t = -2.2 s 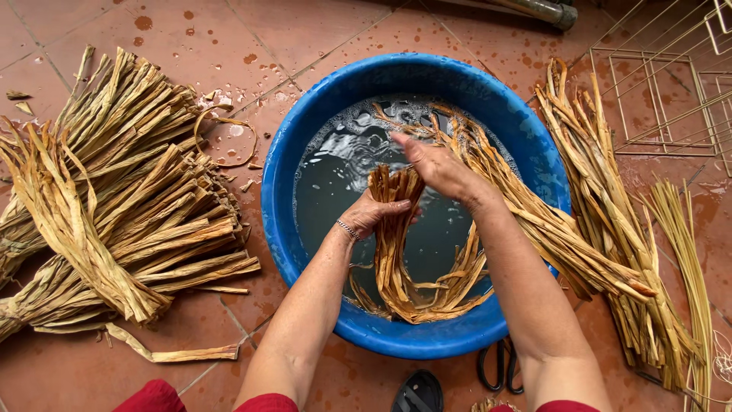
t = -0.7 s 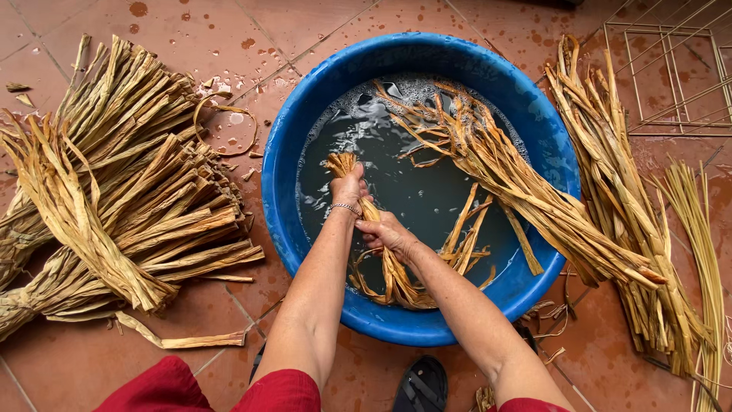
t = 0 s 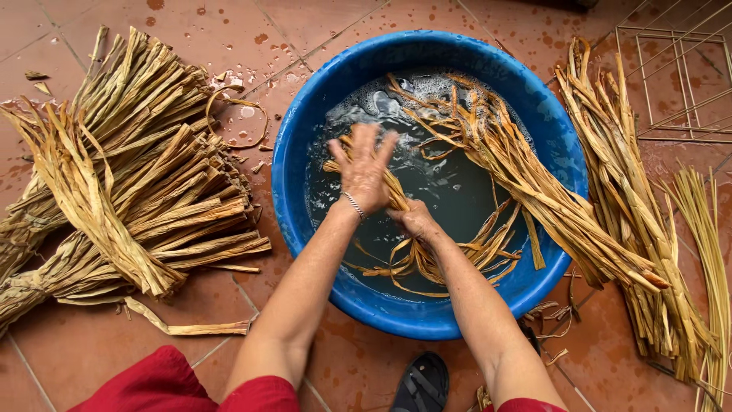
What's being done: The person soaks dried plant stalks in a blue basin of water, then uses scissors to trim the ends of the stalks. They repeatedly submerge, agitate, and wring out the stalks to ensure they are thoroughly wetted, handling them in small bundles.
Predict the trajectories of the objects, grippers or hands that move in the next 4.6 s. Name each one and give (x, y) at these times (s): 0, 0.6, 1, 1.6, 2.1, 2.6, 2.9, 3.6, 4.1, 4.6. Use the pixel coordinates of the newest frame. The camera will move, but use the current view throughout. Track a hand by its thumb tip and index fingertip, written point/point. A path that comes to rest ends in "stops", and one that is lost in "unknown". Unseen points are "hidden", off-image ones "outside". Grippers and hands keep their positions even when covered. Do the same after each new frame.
bundle of tan plant stalks: (414, 235) (394, 203) (363, 165) (318, 160) (181, 101) outside (84, 199) (107, 194) (130, 184) (130, 184)
bundle of tan plant stalks: (538, 192) (538, 192) (538, 192) (538, 192) (538, 192) (538, 192) (538, 192) (538, 192) (538, 192) (522, 188)
left hand: (378, 187)/(384, 132) (363, 172)/(371, 159) (335, 147)/(329, 141) (277, 151)/(274, 152) (178, 124)/(126, 105) (51, 181)/(45, 184) (149, 218)/(136, 209) (179, 212)/(145, 199) (148, 204)/(104, 182) (148, 193)/(110, 165)
right hand: (386, 213)/(386, 211) (398, 226)/(401, 210) (404, 214)/(408, 208) (425, 215)/(424, 207) (436, 199)/(445, 205) (423, 199)/(437, 206) (417, 200)/(428, 206) (463, 194)/(465, 155) (511, 225)/(526, 158) (507, 195)/(514, 151)

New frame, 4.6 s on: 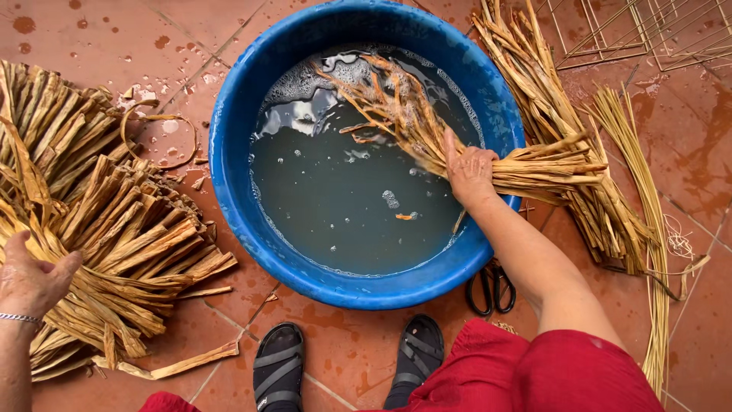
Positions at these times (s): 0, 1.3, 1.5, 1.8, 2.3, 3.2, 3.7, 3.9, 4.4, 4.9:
bundle of tan plant stalks: (467, 164) (420, 156) (419, 155) (420, 152) (431, 142) (431, 153) (419, 156) (427, 153) (407, 151) (433, 161)
left hand: (79, 260)/(23, 241) (387, 223)/(383, 228) (386, 239)/(377, 243) (408, 202)/(387, 207) (350, 171)/(350, 173) (372, 200)/(364, 201) (396, 185)/(394, 191) (402, 186)/(398, 193) (414, 214)/(400, 216) (391, 250)/(379, 242)
right hand: (458, 169)/(454, 125) (399, 165)/(402, 158) (396, 164)/(402, 153) (398, 157)/(400, 152) (413, 144)/(415, 147) (406, 163)/(406, 159) (400, 167)/(397, 163) (403, 159)/(402, 160) (389, 163)/(391, 157) (429, 119)/(431, 116)

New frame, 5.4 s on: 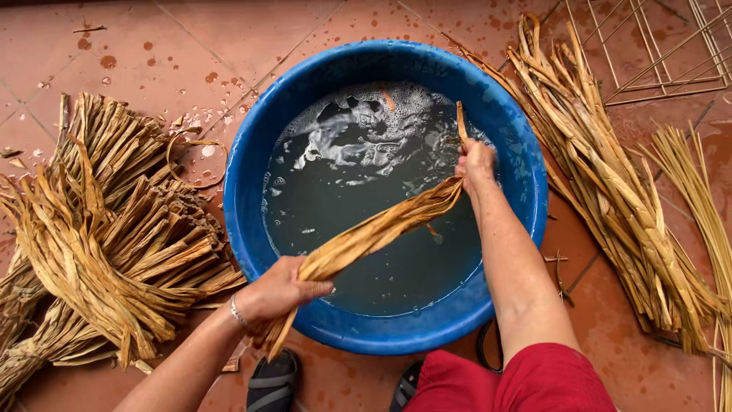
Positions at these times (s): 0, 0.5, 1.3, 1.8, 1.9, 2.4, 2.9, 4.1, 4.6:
bundle of tan plant stalks: (395, 221) (380, 159) (352, 174) (326, 183) (325, 180) (320, 187) (315, 180) (332, 195) (351, 205)
left hand: (333, 284)/(329, 279) (386, 221)/(385, 215) (393, 196)/(398, 195) (363, 183)/(382, 180) (359, 183)/(373, 183) (360, 183)/(368, 172) (358, 176)/(369, 177) (347, 184)/(354, 193) (351, 183)/(347, 181)
right hand: (469, 134)/(461, 143) (427, 173)/(434, 173) (395, 195)/(384, 219) (368, 209)/(371, 196) (357, 221)/(364, 195) (357, 220)/(363, 193) (357, 211)/(361, 190) (374, 197)/(380, 185) (409, 245)/(409, 232)

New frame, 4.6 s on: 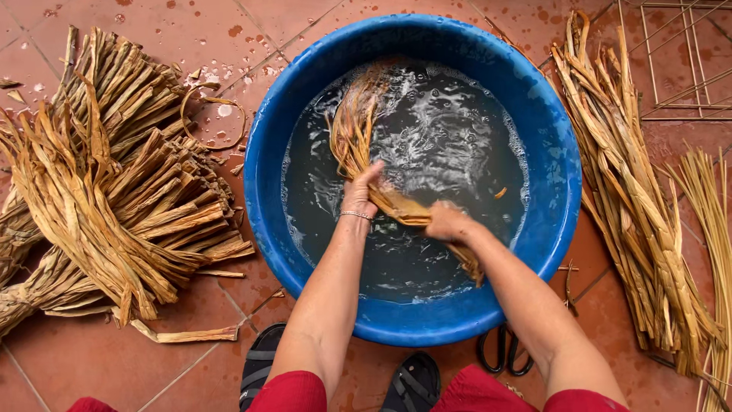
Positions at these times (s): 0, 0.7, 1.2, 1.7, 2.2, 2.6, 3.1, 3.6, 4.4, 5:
bundle of tan plant stalks: (372, 185) (386, 184) (384, 180) (390, 182) (388, 195) (393, 203) (425, 185) (409, 202) (427, 205) (448, 177)
left hand: (378, 163)/(373, 160) (403, 178)/(412, 171) (391, 171)/(411, 167) (391, 166)/(409, 165) (353, 161)/(368, 163) (376, 163)/(388, 172) (372, 156)/(369, 156) (380, 167)/(393, 158) (380, 172)/(392, 167) (347, 162)/(357, 164)
right hand: (425, 235)/(425, 221) (397, 161)/(414, 166) (400, 160)/(402, 161) (410, 167)/(417, 167) (439, 229)/(442, 187) (376, 219)/(397, 157) (433, 173)/(424, 181) (364, 214)/(377, 208) (385, 195)/(391, 194) (445, 162)/(452, 164)

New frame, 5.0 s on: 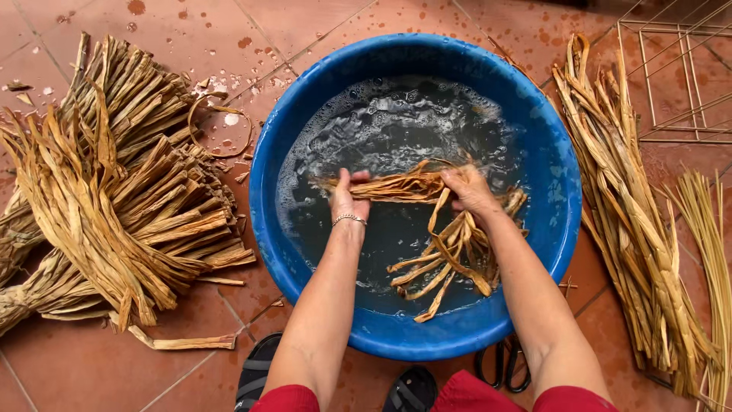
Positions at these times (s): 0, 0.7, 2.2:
bundle of tan plant stalks: (446, 189) (439, 210) (448, 198)
left hand: (346, 170)/(356, 172) (385, 179)/(403, 179) (350, 157)/(350, 147)
right hand: (444, 174)/(450, 175) (391, 171)/(404, 174) (431, 208)/(439, 162)

